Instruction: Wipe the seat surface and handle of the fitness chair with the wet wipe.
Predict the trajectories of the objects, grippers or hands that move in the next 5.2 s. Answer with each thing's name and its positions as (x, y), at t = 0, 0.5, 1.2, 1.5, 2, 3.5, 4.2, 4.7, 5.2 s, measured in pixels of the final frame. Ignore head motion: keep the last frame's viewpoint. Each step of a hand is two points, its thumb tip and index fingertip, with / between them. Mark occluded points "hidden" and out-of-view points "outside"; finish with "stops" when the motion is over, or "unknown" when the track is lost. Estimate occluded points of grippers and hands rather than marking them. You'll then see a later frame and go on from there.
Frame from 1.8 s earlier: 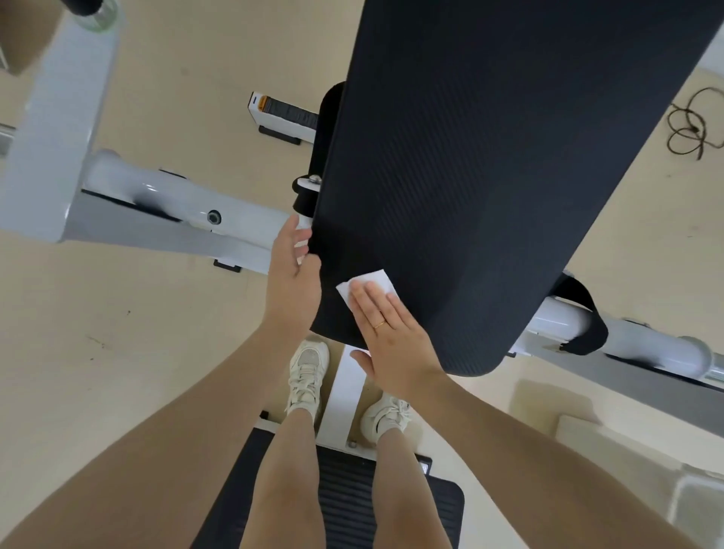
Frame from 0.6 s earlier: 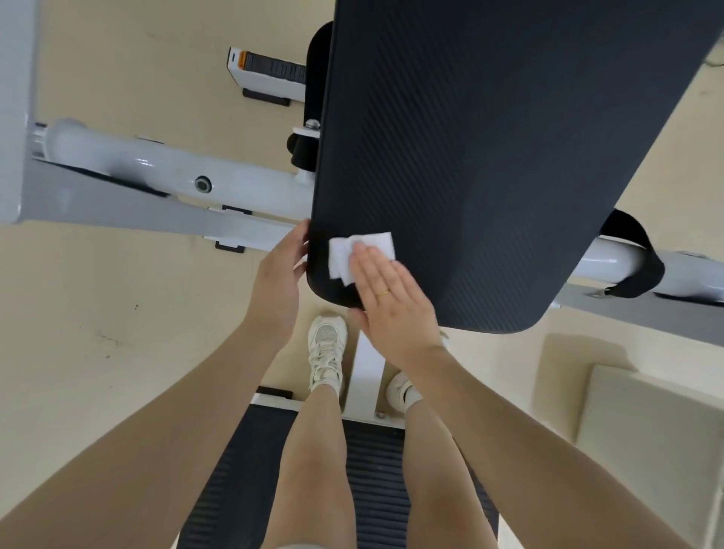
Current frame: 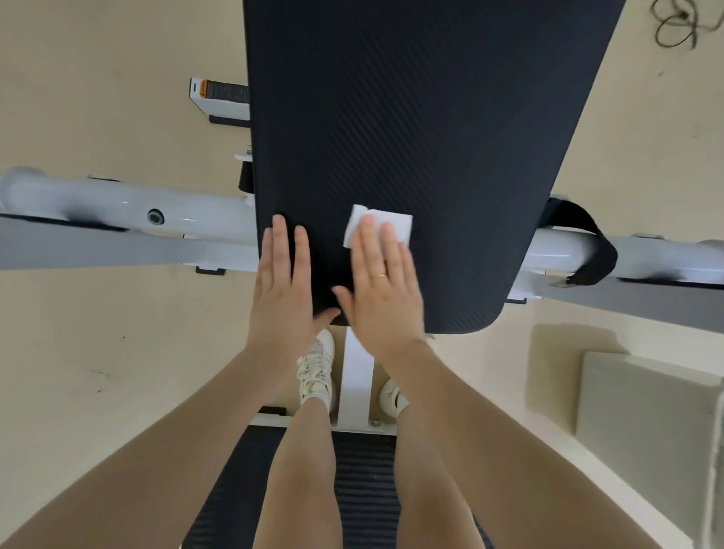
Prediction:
white wet wipe: (378, 226) (502, 278) (475, 289) (537, 135) (428, 231) outside outside outside outside
left hand: (336, 310)/(298, 232) (335, 307)/(295, 228) (353, 288)/(328, 217) (366, 262)/(334, 185) (346, 254)/(305, 184) outside outside outside outside
right hand: (340, 279)/(364, 227) (468, 314)/(496, 278) (447, 330)/(467, 283) (482, 188)/(518, 138) (439, 245)/(416, 226) outside outside outside outside

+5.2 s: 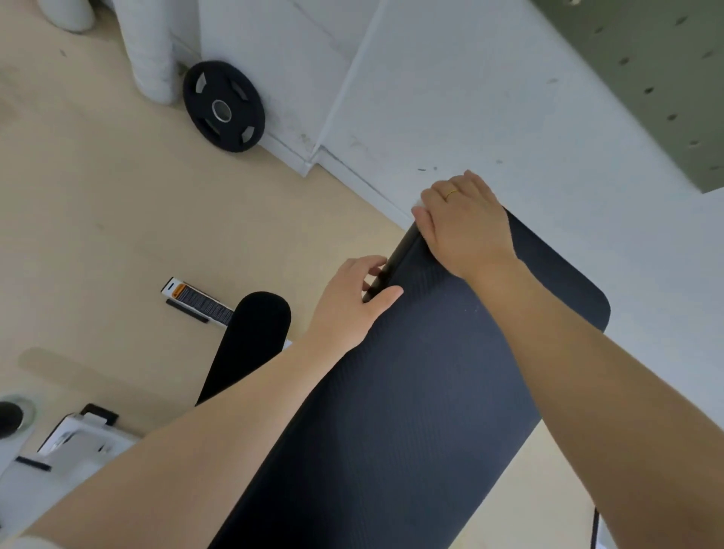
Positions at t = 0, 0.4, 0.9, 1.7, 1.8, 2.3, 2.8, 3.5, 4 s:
white wet wipe: (436, 240) (492, 196) hidden hidden hidden (615, 327) (560, 402) (517, 461) (541, 413)
left hand: (396, 282)/(385, 252) (427, 255)/(425, 204) (451, 226)/(457, 183) (548, 291)/(564, 230) (551, 310)/(573, 241) (545, 319)/(571, 245) (528, 380)/(563, 340) (526, 425)/(587, 359) (503, 449)/(544, 410)
right hand: (422, 203)/(436, 208) (493, 206)/(493, 199) (468, 186)/(461, 179) (569, 259)/(554, 269) (591, 281)/(577, 290) (613, 330)/(609, 349) (555, 406)/(556, 432) (501, 494)/(504, 451) (516, 441)/(534, 411)

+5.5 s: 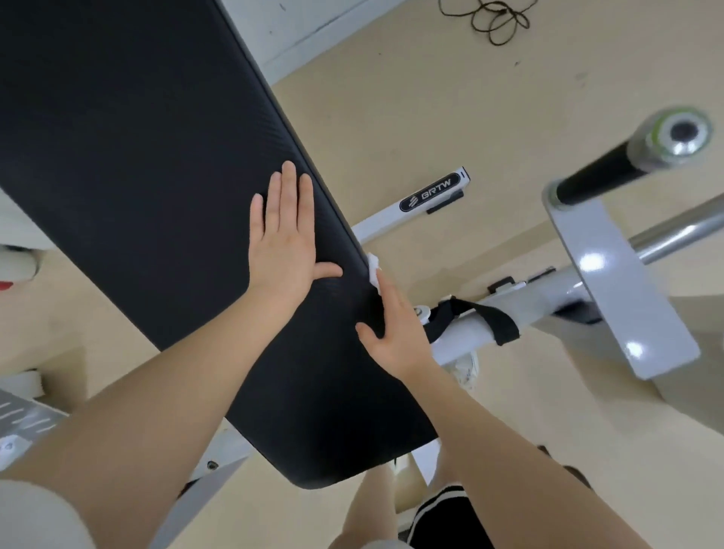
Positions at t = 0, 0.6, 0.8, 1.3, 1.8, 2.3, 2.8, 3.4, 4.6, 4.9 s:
white wet wipe: (373, 269) (409, 340) (440, 393) (436, 377) (423, 445) (314, 501) (261, 442) (197, 382) (151, 326) (91, 277)
left hand: (341, 265)/(299, 170) (381, 404)/(390, 335) (383, 413)/(395, 345) (372, 407)/(389, 345) (372, 410)/(390, 367) (249, 506)/(239, 470) (282, 503)/(290, 481) (259, 455)/(253, 430) (206, 367)/(202, 361) (205, 368)/(201, 360)
right hand: (357, 321)/(378, 268) (408, 358)/(411, 338) (444, 407)/(438, 395) (446, 386)/(437, 370) (425, 455)/(423, 448) (325, 498)/(313, 499) (277, 470)/(277, 460) (211, 387)/(216, 382) (140, 335)/(163, 308) (131, 303)/(138, 293)

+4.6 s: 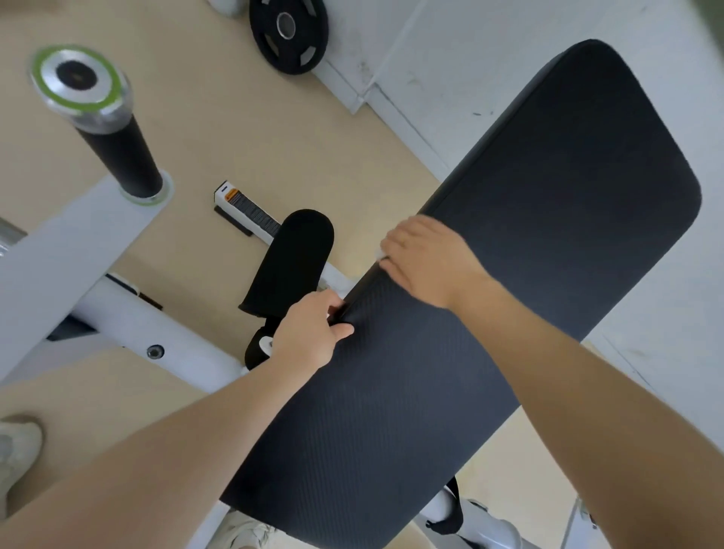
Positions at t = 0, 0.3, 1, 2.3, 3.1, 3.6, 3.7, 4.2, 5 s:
white wet wipe: (382, 254) (430, 193) (265, 301) (123, 91) (83, 156) (283, 222) (406, 306) outside outside
left hand: (350, 319)/(341, 306) (349, 319)/(343, 304) (131, 266)/(151, 253) (82, 86)/(35, 84) outside (263, 130)/(277, 176) (375, 280)/(371, 294) outside outside
right hand: (383, 254)/(396, 255) (413, 236)/(420, 237) (288, 274)/(274, 271) (138, 97)/(110, 96) (92, 171)/(105, 174) (347, 219)/(335, 173) (468, 297)/(463, 252) outside outside

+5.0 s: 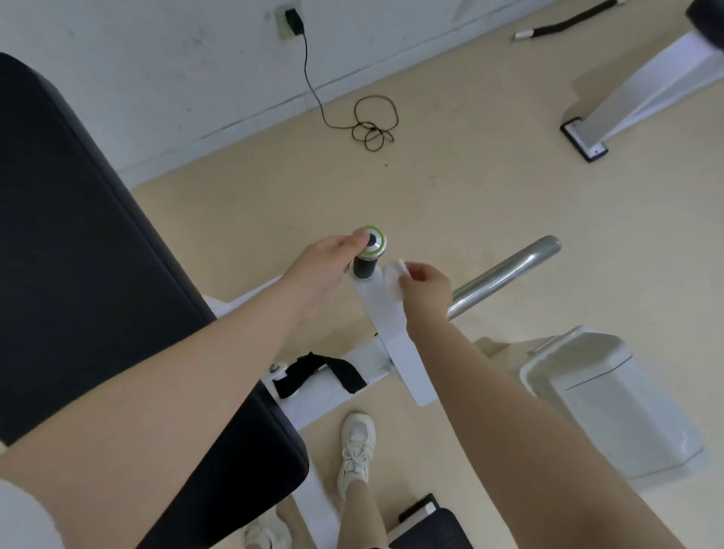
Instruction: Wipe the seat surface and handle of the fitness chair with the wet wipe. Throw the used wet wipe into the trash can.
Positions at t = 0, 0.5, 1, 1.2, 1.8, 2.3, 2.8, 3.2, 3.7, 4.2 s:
white wet wipe: (394, 277) (385, 216) (391, 242) (393, 251) (361, 273) (350, 368) (573, 469) (713, 489) (686, 488) (609, 429)
left hand: (375, 231)/(371, 248) (370, 240)/(356, 246) (367, 240)/(348, 229) (367, 240)/(357, 241) (314, 236)/(331, 251) (321, 337)/(343, 355) (572, 475)/(596, 497) (721, 489)/(723, 491) (651, 415)/(617, 412) (642, 373)/(612, 383)
right hand: (404, 272)/(398, 265) (392, 211)/(381, 203) (370, 237)/(360, 233) (397, 254)/(395, 244) (364, 268)/(361, 266) (360, 371)/(358, 349) (572, 459)/(565, 442) (719, 485)/(692, 473) (682, 483)/(687, 480) (610, 432)/(615, 431)

